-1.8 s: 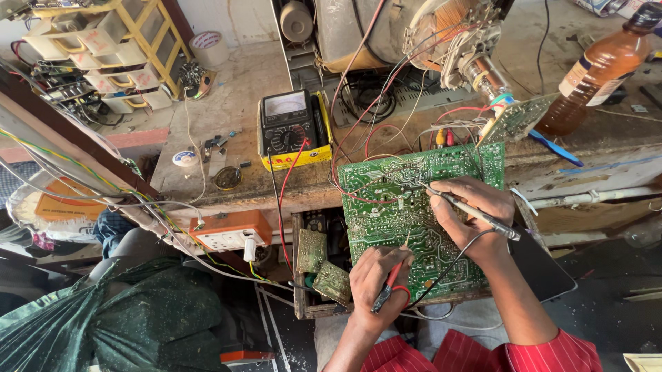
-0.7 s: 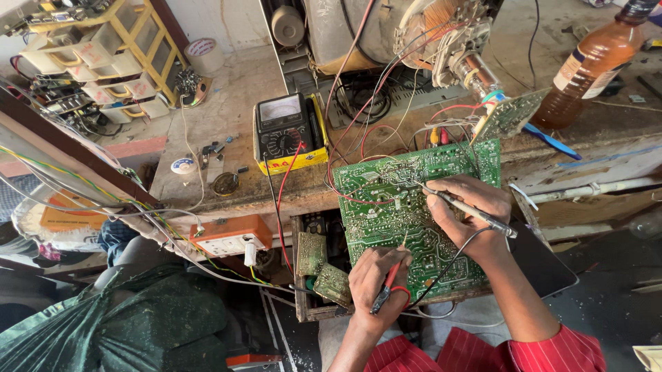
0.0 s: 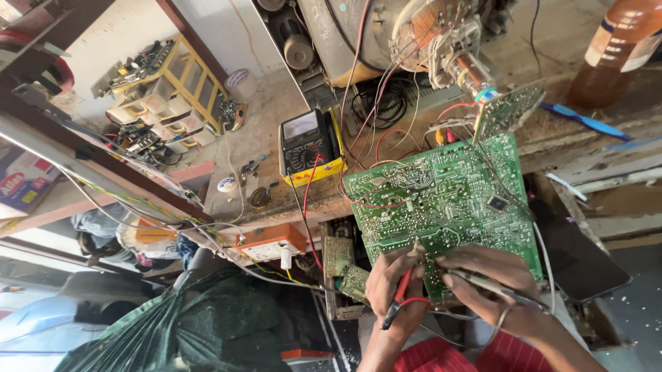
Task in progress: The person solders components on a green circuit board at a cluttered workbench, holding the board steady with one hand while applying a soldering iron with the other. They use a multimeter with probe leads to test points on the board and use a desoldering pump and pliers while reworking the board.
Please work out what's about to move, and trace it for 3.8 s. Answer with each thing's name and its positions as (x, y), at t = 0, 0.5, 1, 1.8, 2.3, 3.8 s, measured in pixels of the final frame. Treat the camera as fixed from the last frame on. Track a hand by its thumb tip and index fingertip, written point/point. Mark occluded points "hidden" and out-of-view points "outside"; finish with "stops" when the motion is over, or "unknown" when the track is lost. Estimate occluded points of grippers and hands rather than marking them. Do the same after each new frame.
black and white multimeter probe: (493, 287) (503, 332) (474, 367) (426, 365) hidden hidden
red multimeter probe: (401, 290) (394, 284) (399, 352) (416, 334) (425, 324) hidden
left hand: (421, 261)/(413, 255) (417, 255)/(410, 250) (417, 351)/(422, 337) (466, 363)/(472, 341) (411, 306)/(410, 287) (428, 301)/(434, 296)
right hand: (450, 280)/(445, 261) (474, 337)/(463, 320) outside/(468, 370) (518, 323)/(510, 320) outside outside

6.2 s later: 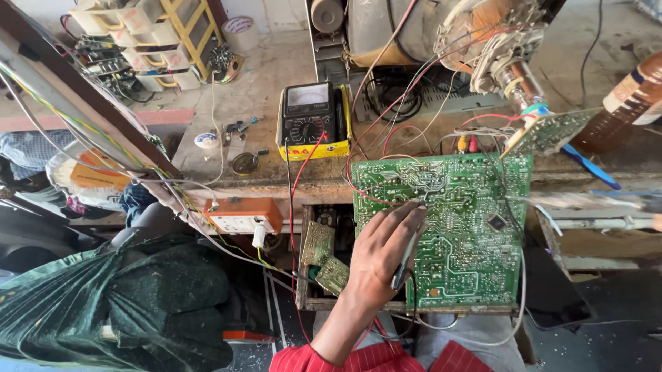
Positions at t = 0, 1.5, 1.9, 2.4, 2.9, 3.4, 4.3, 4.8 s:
black-handled soldering iron: (626, 204) (530, 92) (526, 93) (523, 95) stops
black and white multimeter probe: (404, 259) (431, 263) stops
left hand: (418, 236)/(421, 209) (423, 239)/(433, 199) stops
right hand: (661, 200)/(656, 195) (558, 88)/(549, 65) (551, 90)/(543, 68) stops

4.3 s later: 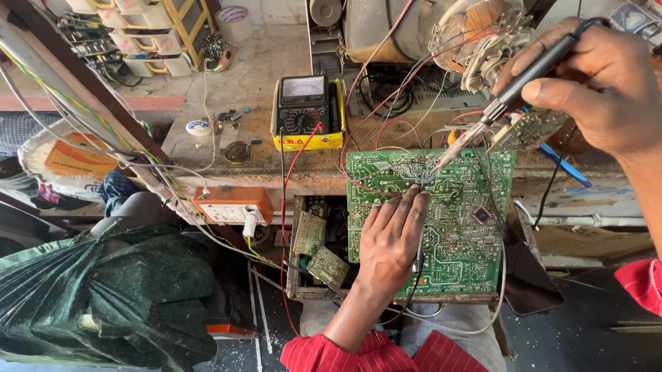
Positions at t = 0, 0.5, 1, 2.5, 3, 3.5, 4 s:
black-handled soldering iron: (508, 96) (508, 96) (502, 106) (499, 110) stops
right hand: (532, 89)/(523, 69) (533, 87)/(523, 70) (523, 104)/(509, 90) (520, 108)/(506, 94) (521, 110)/(510, 99) (524, 111)/(513, 96) (530, 106)/(521, 88)

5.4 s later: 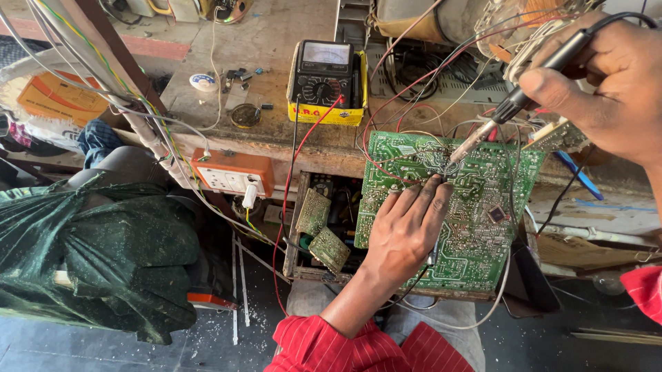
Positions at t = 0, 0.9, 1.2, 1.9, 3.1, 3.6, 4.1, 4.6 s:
black-handled soldering iron: (518, 99) (529, 92) (530, 92) (529, 93) (516, 101) stops
black and white multimeter probe: (434, 246) (433, 248) (433, 244) (434, 238) (437, 229) stops
right hand: (529, 83)/(540, 72) (543, 72)/(553, 73) (541, 76)/(551, 64) (540, 80)/(544, 75) (520, 92)/(530, 78) stops

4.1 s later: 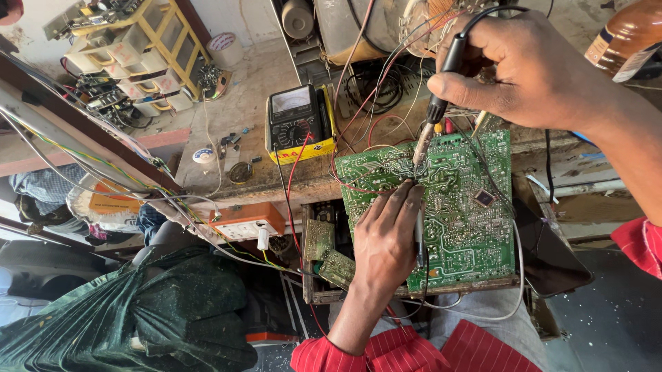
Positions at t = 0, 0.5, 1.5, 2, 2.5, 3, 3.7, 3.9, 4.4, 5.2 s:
black-handled soldering iron: (441, 98) (441, 96) (444, 93) (443, 97) (445, 98) (446, 99) (455, 90) (456, 85) (472, 57) (475, 55)
black and white multimeter probe: (420, 229) (419, 229) (417, 226) (422, 230) (423, 229) (422, 230) (408, 242) (408, 242) (390, 243) (393, 237)
left hand: (417, 211)/(416, 183) (416, 212)/(416, 183) (416, 206)/(417, 184) (422, 206)/(419, 185) (418, 207)/(419, 185) (422, 207)/(419, 187) (414, 227)/(409, 194) (413, 228)/(410, 192) (404, 228)/(395, 204) (414, 218)/(404, 198)
right hand: (438, 90)/(450, 70) (442, 86)/(449, 69) (443, 85)/(452, 69) (442, 87)/(451, 70) (443, 89)/(453, 73) (444, 91)/(454, 76) (455, 79)/(462, 70) (454, 72)/(463, 60) (473, 29)/(476, 34) (478, 20)/(482, 24)

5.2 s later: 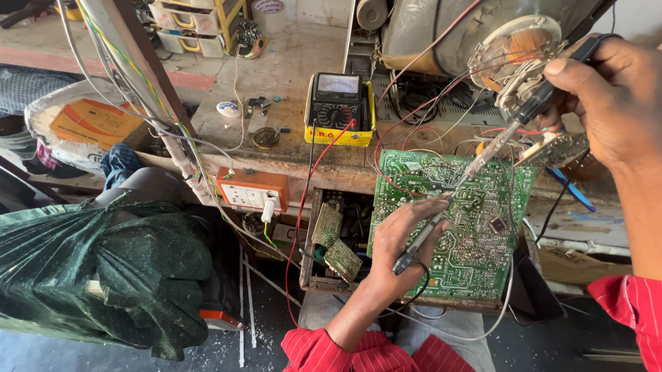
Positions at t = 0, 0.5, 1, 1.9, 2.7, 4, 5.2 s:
black-handled soldering iron: (540, 98) (540, 98) (541, 99) hidden (603, 291) (563, 282) (595, 242)
black and white multimeter probe: (421, 238) (419, 238) (407, 232) (377, 224) (399, 256) (424, 281) (376, 256)
left hand: (444, 225)/(444, 205) (442, 223)/(443, 203) (434, 220)/(430, 201) (388, 217)/(404, 213) (430, 252)/(434, 242) (460, 281)/(463, 270) (401, 244)/(398, 230)
right hand: (556, 69)/(555, 75) (558, 69)/(552, 83) (561, 69)/(562, 85) (610, 216)/(593, 217) (623, 310)/(603, 299) (591, 295)/(576, 283) (610, 260)/(613, 251)

